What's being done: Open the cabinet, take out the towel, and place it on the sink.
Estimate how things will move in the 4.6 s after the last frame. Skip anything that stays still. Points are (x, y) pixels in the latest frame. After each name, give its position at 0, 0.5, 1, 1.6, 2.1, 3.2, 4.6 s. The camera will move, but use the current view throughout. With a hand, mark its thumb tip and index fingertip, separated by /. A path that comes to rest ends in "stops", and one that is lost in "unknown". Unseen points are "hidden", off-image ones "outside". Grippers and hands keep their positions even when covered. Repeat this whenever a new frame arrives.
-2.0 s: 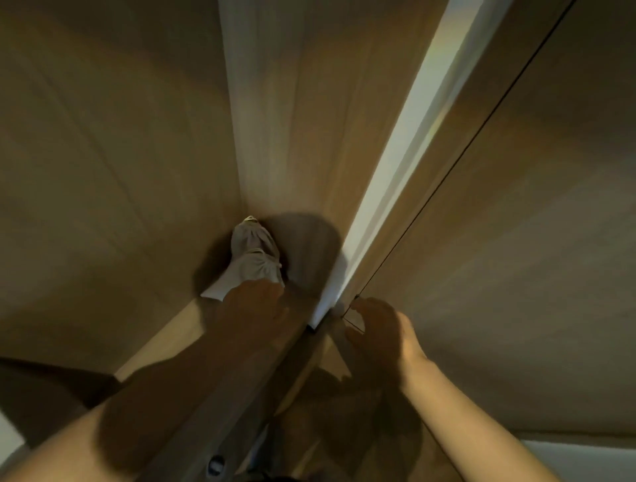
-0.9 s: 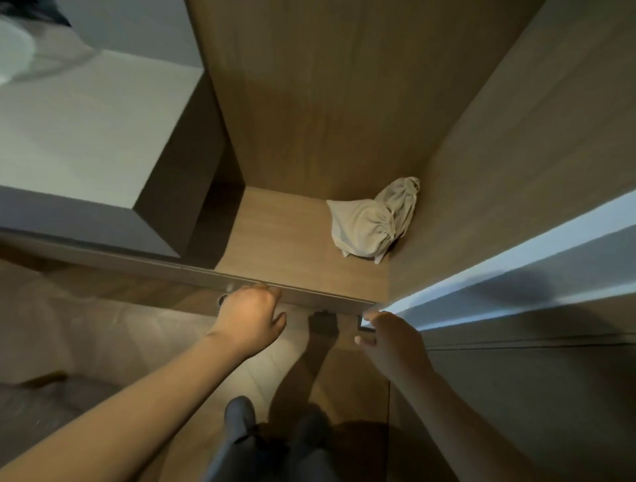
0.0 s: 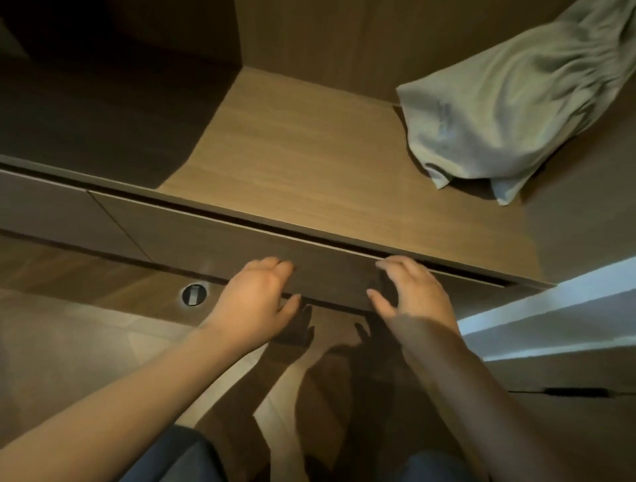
wooden drop-down cabinet door: (300, 264) (301, 266) (296, 280) (293, 304) (288, 336) (278, 328) (281, 341)
left hand: (303, 292)/(301, 259) (299, 266)/(297, 227) (295, 274)/(295, 252) (284, 320)/(284, 302) (272, 383)/(286, 346) (268, 402)/(288, 354) (295, 325)/(297, 306)
right hand: (367, 291)/(374, 260) (364, 281)/(374, 248) (366, 290)/(367, 275) (359, 337)/(355, 320) (345, 393)/(334, 361) (319, 416)/(306, 375) (357, 323)/(365, 298)

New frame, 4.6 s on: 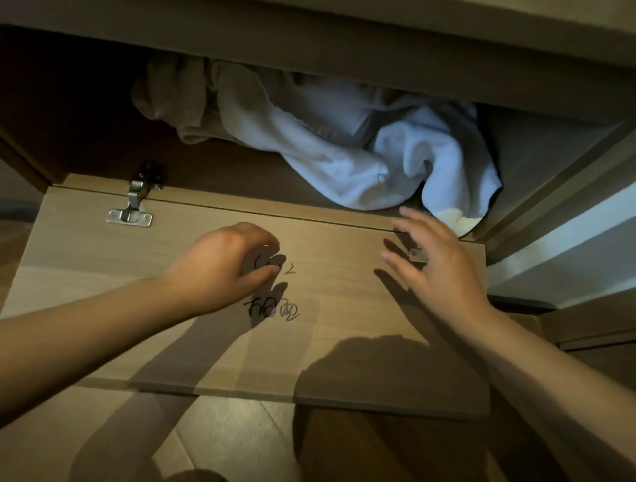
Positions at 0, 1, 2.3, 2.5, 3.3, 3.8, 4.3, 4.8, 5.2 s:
white towel: (338, 134) (333, 137) (334, 146) (319, 162) (307, 176) (300, 175) (303, 194) (296, 204) (293, 211)
left hand: (279, 264)/(282, 237) (269, 259)/(271, 231) (273, 223)/(264, 193) (291, 214)/(279, 165) (295, 240)/(279, 194) (268, 213)/(259, 236) (263, 192)/(261, 216) (257, 197)/(257, 214) (243, 204)/(253, 223)
right hand: (382, 249)/(389, 215) (329, 164)/(335, 160) (336, 169)/(335, 145) (334, 206)/(329, 186) (315, 240)/(318, 133) (313, 225)/(313, 187) (304, 236)/(302, 191) (272, 187)/(318, 162) (280, 222)/(300, 181)

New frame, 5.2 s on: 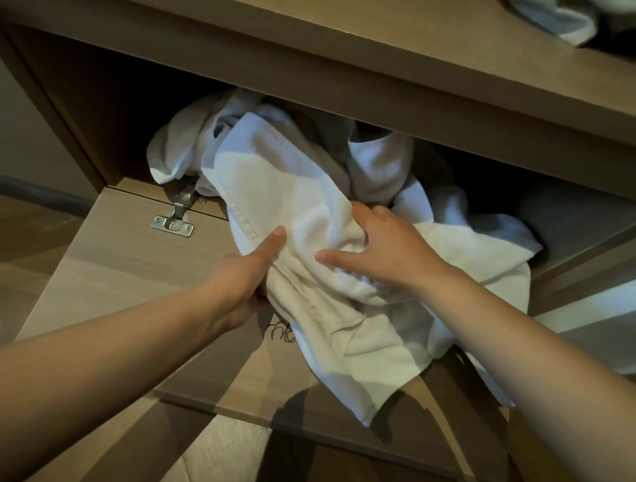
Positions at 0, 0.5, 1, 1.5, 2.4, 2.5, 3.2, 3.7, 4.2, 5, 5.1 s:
white towel: (333, 244) (334, 247) (328, 290) (331, 291) (335, 273) (335, 276) (327, 245) hidden hidden hidden hidden
left hand: (285, 229)/(288, 247) (286, 223)/(285, 241) (276, 246)/(283, 255) (302, 235)/(306, 243) (312, 213)/(316, 222) (310, 216)/(316, 228) (295, 199)/(322, 234) unknown
right hand: (320, 252)/(339, 214) (325, 226)/(361, 177) (315, 290)/(334, 246) (308, 256)/(341, 221) (326, 224)/(336, 212) (323, 229)/(333, 200) (324, 215)/(337, 156) unknown

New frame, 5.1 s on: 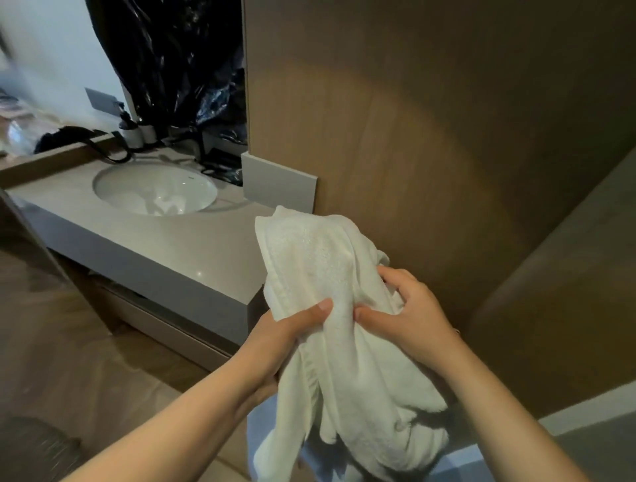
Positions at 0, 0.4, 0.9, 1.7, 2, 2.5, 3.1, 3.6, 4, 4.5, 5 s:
white towel: (343, 343) (268, 284) (205, 226) (232, 231) (247, 230) (244, 200) (251, 234) (261, 242) (258, 217) (256, 214) (259, 219)
left hand: (334, 306)/(331, 299) (194, 219)/(211, 224) (114, 141)/(139, 154) (182, 160)/(188, 167) (209, 161)/(212, 167) (207, 147)/(207, 149) (198, 203)/(203, 225) (218, 189)/(219, 225) (220, 184)/(226, 198) (226, 196)/(226, 176) (223, 203)/(228, 190)
right hand: (350, 308)/(363, 267) (217, 223)/(221, 180) (141, 144)/(124, 107) (199, 165)/(193, 142) (220, 163)/(211, 141) (215, 134)/(211, 110) (221, 195)/(236, 183) (264, 219)/(267, 238) (261, 221)/(277, 219) (237, 199)/(258, 172) (257, 219)/(270, 208)

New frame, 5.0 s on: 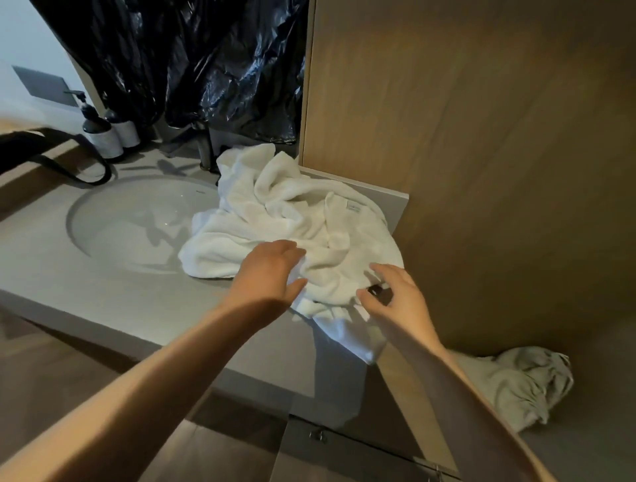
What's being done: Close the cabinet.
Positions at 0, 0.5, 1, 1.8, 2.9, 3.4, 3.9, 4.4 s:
wooden drop-down cabinet door: (348, 462) (348, 462) (348, 462) (348, 462) (348, 462) (348, 462) (348, 462) outside
left hand: (308, 275)/(304, 246) (447, 412)/(453, 383) outside outside outside outside outside outside
right hand: (359, 289)/(369, 263) (481, 452)/(497, 434) outside outside outside outside outside outside

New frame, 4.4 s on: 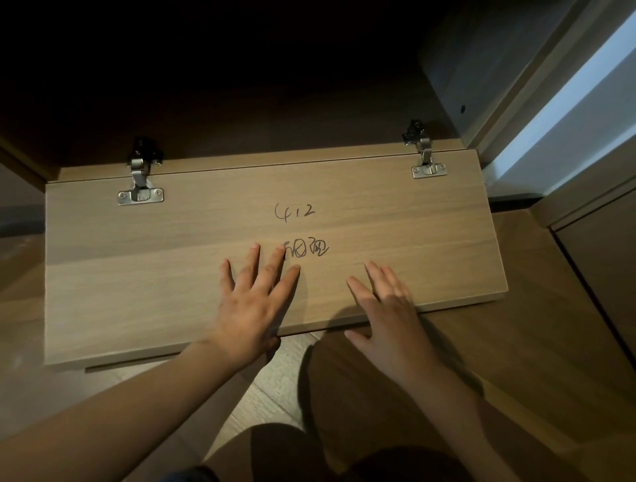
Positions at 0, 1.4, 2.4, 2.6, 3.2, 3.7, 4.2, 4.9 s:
wooden drop-down cabinet door: (283, 250) (282, 255) (291, 197) (293, 187) (283, 124) (268, 95) (279, 82) (298, 66)
left hand: (283, 331)/(293, 257) (286, 334)/(292, 268) (316, 234)/(310, 205) (310, 192)/(305, 175) (304, 37)/outside outside outside outside
right hand: (341, 327)/(345, 271) (352, 317)/(358, 317) (433, 198)/(416, 226) (448, 223)/(439, 215) (425, 68)/(416, 42) outside outside outside

